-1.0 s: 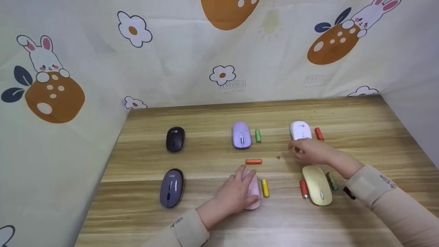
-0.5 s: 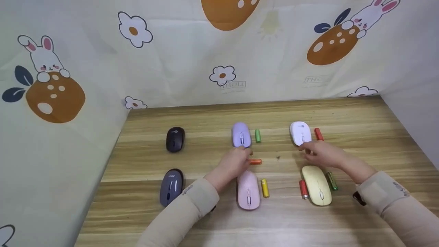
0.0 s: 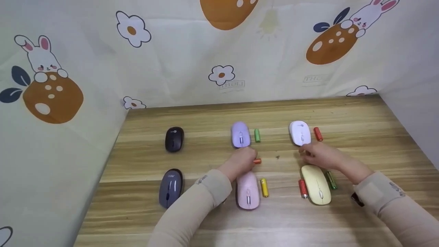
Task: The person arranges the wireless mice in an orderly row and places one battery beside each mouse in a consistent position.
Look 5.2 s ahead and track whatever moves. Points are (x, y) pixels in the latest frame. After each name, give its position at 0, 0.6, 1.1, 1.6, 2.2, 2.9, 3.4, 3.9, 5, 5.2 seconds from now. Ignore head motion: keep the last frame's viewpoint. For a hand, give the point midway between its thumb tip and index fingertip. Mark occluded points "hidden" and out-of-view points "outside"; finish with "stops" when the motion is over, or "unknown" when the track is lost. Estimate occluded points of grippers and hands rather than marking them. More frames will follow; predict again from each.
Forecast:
orange battery: (255, 161) (221, 139) hidden hidden hidden hidden hidden hidden (190, 142) (190, 142)
left hand: (248, 165) (221, 143) (193, 143) (191, 143) (189, 142) (188, 142) (189, 142) (189, 141) (190, 162) (199, 170)
right hand: (298, 157) (295, 169) (301, 191) (300, 191) (295, 193) (292, 187) stops

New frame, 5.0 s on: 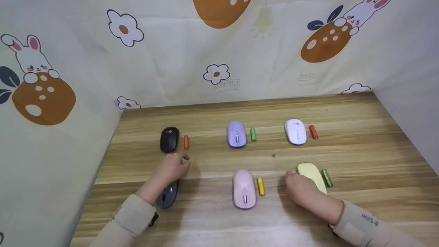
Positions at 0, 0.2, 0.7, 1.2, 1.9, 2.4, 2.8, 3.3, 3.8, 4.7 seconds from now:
red battery with silver end: hidden hidden (276, 173) (249, 177) (219, 183) (199, 191) (191, 189) (188, 190) (188, 188) (186, 186)
left hand: (186, 162) (195, 170) (222, 178) (237, 187) (215, 226) (221, 246) (193, 231) (163, 189) (166, 186) (165, 186)
right hand: (289, 186) (288, 187) (271, 177) (243, 176) (214, 182) (194, 187) (188, 186) (186, 186) (186, 191) (188, 169)

